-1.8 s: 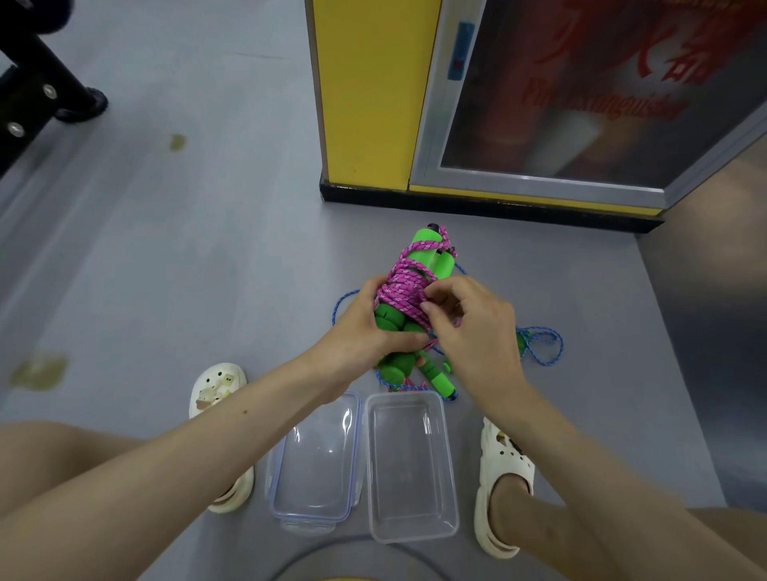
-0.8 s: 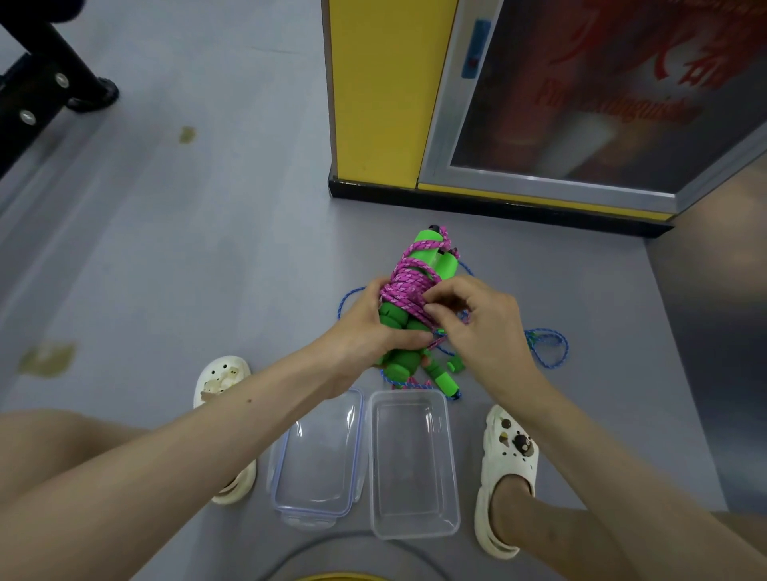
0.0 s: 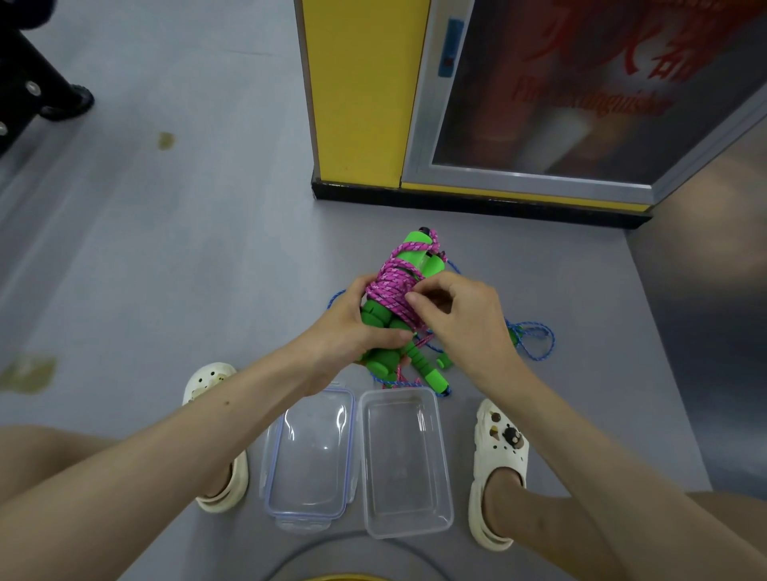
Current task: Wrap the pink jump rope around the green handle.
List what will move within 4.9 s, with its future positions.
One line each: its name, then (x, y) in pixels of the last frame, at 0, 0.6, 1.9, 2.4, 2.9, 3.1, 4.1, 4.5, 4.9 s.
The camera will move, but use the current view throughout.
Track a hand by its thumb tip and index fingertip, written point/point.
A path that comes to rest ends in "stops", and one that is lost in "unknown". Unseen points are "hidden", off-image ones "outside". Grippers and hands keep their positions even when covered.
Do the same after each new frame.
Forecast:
pink jump rope with green handles: (395, 292) (392, 295) (407, 320) (409, 307) (410, 310) (408, 311) (409, 305) (408, 305) (413, 299)
left hand: (411, 338)/(399, 283) (410, 343)/(395, 287) (415, 372)/(409, 318) (422, 357)/(415, 303) (424, 355)/(417, 308) (422, 357)/(416, 310) (419, 354)/(424, 310) (421, 331)/(392, 294) (412, 317)/(393, 293)
right hand: (407, 294)/(406, 292) (403, 307)/(406, 295) (420, 327)/(431, 339) (422, 323)/(428, 319) (421, 314)/(420, 319) (417, 322)/(412, 315) (420, 313)/(418, 319) (415, 313)/(412, 320) (420, 302)/(411, 311)

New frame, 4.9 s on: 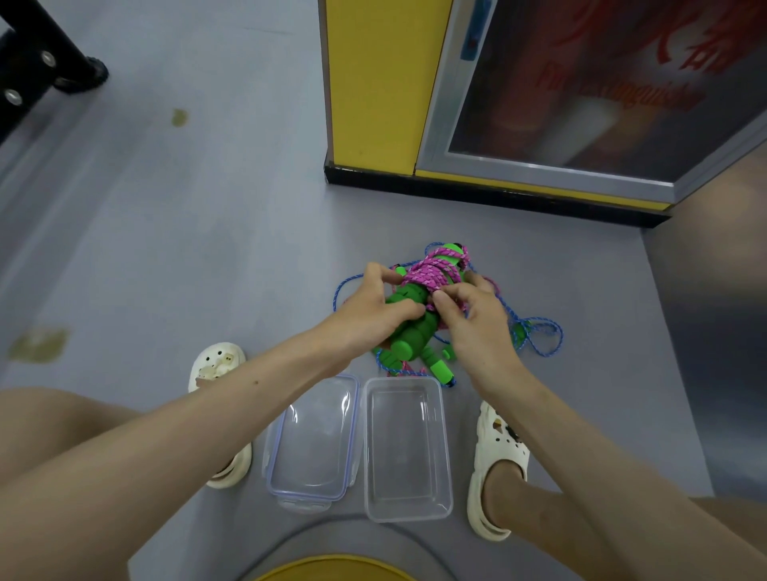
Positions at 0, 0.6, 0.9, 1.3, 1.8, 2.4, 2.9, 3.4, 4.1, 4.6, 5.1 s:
pink jump rope with green handles: (427, 285) (416, 288) (412, 292) (405, 311) (407, 312) (398, 308) (402, 293) (427, 300) (423, 328) (471, 391) (422, 412)
left hand: (426, 304)/(407, 279) (417, 326)/(429, 290) (413, 329)/(429, 305) (410, 348)/(419, 332) (414, 364)/(421, 317) (403, 359)/(412, 312) (409, 341)/(415, 293) (438, 337)/(429, 309) (424, 358)/(424, 333) (482, 423)/(432, 370) (420, 432)/(416, 423)
right hand: (434, 289)/(424, 298) (427, 293)/(435, 278) (435, 320)/(414, 303) (431, 352)/(422, 332) (423, 330)/(428, 335) (424, 340)/(414, 339) (409, 325)/(410, 306) (449, 274)/(443, 266) (493, 289)/(444, 303) (462, 365)/(456, 370) (421, 401)/(420, 400)

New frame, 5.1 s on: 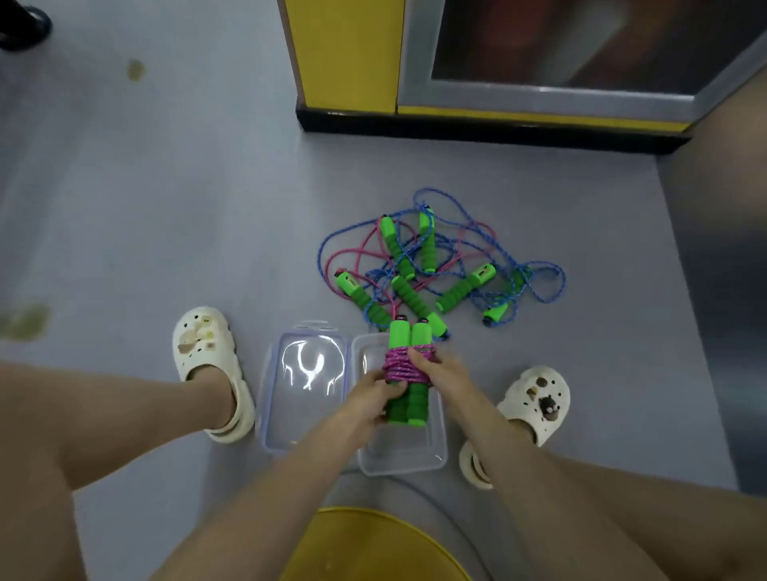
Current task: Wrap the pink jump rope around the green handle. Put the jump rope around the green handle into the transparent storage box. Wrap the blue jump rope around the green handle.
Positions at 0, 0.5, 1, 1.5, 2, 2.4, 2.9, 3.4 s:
pink jump rope with green handles: (409, 368) (408, 380) stops
blue jump rope with green handles: (418, 305) (418, 305) (418, 305) (418, 305) (412, 297) (419, 275) (391, 252) (292, 289)
left hand: (407, 388)/(404, 379) (409, 400)/(406, 395) (411, 400)/(399, 395) (371, 333)/(373, 337) (375, 324)/(379, 325) (371, 311)/(382, 298) (401, 272)/(375, 241) (382, 289)/(374, 280)
right hand: (406, 356)/(407, 355) (420, 385)/(428, 376) (437, 384)/(430, 379) (439, 339)/(439, 330) (421, 334)/(438, 327) (431, 292)/(444, 282) (414, 242)/(419, 217) (426, 228)/(413, 226)

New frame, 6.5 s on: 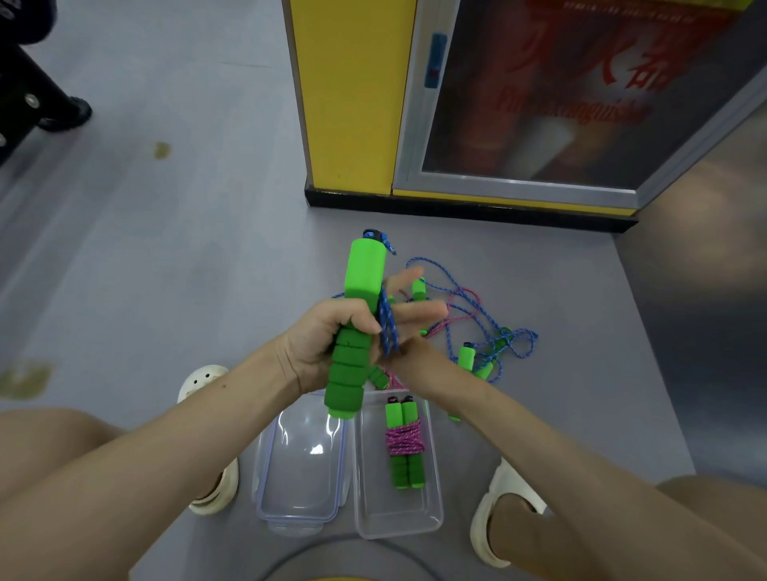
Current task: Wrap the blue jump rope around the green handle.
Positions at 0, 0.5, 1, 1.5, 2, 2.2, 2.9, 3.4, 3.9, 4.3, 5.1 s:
blue jump rope with green handles: (358, 325) (342, 337) (351, 341) (351, 319) (345, 342) (350, 350) (354, 306) (345, 338) (351, 348) (345, 299) (345, 357)
left hand: (385, 338)/(431, 283) (366, 355)/(372, 328) (374, 363)/(420, 355) (381, 331)/(413, 278) (368, 362)/(376, 337) (365, 368)/(392, 361) (382, 309)/(406, 266) (368, 354)/(370, 338) (384, 356)/(425, 348) (375, 306)/(409, 263) (365, 375)/(410, 371)
right hand: (371, 351)/(359, 356) (378, 333)/(381, 340) (382, 302)/(378, 313) (371, 352)/(364, 364) (383, 334)/(381, 336) (393, 316)/(392, 312) (378, 329)/(374, 351) (387, 324)/(391, 326) (384, 306)/(379, 316) (377, 332)/(368, 345) (387, 308)/(385, 316)

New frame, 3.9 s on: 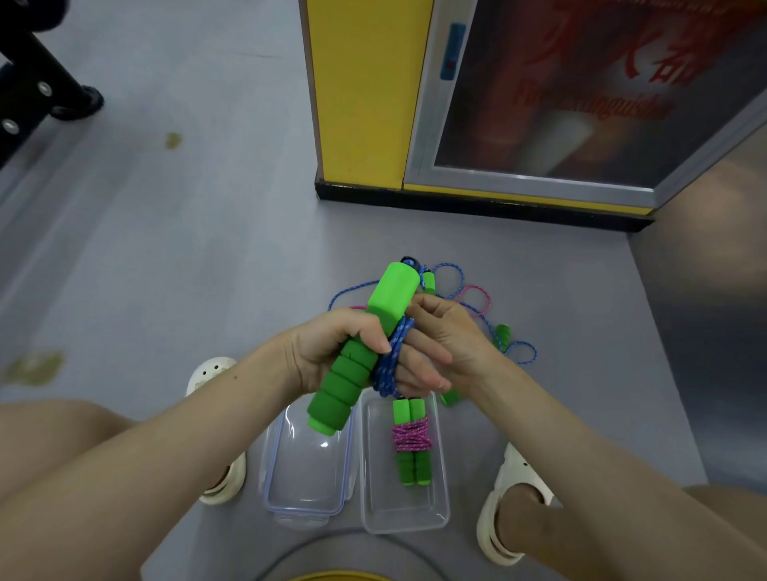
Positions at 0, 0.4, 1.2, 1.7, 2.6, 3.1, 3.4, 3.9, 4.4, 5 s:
blue jump rope with green handles: (366, 345) (359, 295) (358, 353) (364, 303) (363, 357) (351, 297) (352, 319) (352, 357) (353, 313) (340, 345)
left hand: (401, 354)/(442, 347) (392, 303)/(424, 259) (379, 373)/(424, 370) (390, 313)/(422, 268) (381, 385)/(431, 380) (378, 301)/(398, 256) (379, 337)/(375, 314) (367, 381)/(394, 381) (380, 320)/(442, 292) (359, 367)/(355, 347)
right hand: (399, 303)/(392, 313) (390, 329)/(381, 342) (401, 305)/(398, 312) (374, 344)/(370, 363) (398, 316)/(390, 311) (389, 342)/(382, 325) (383, 354)/(378, 342) (392, 326)/(388, 319) (383, 343)/(370, 347) (395, 342)/(394, 342)

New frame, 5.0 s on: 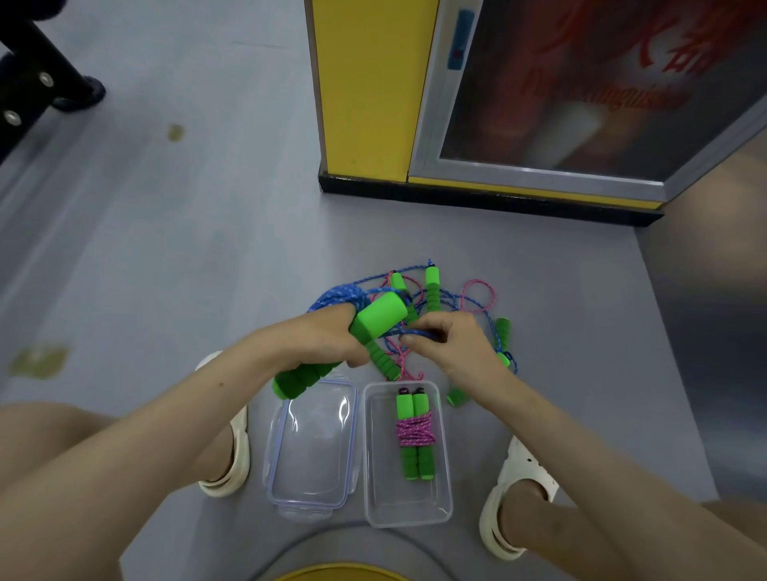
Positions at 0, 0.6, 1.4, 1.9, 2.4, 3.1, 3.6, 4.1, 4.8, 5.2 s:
blue jump rope with green handles: (345, 340) (366, 347) (360, 334) (370, 328) (374, 277) (383, 334) (388, 292) (381, 310) (357, 301) (402, 319)
left hand: (365, 362)/(360, 343) (387, 378)/(436, 381) (380, 354)/(372, 336) (391, 358)/(427, 366) (401, 278)/(425, 232) (399, 363)/(414, 358) (424, 304)/(481, 272) (403, 331)/(397, 314) (378, 309)/(386, 291) (409, 319)/(447, 298)
right hand: (401, 338)/(400, 338) (402, 306)/(408, 331) (403, 339)/(397, 333) (421, 298)/(413, 315) (405, 352)/(406, 354) (445, 312)/(435, 302) (426, 327)/(417, 320) (402, 349)/(399, 344) (425, 352)/(427, 350) (431, 316)/(411, 305)

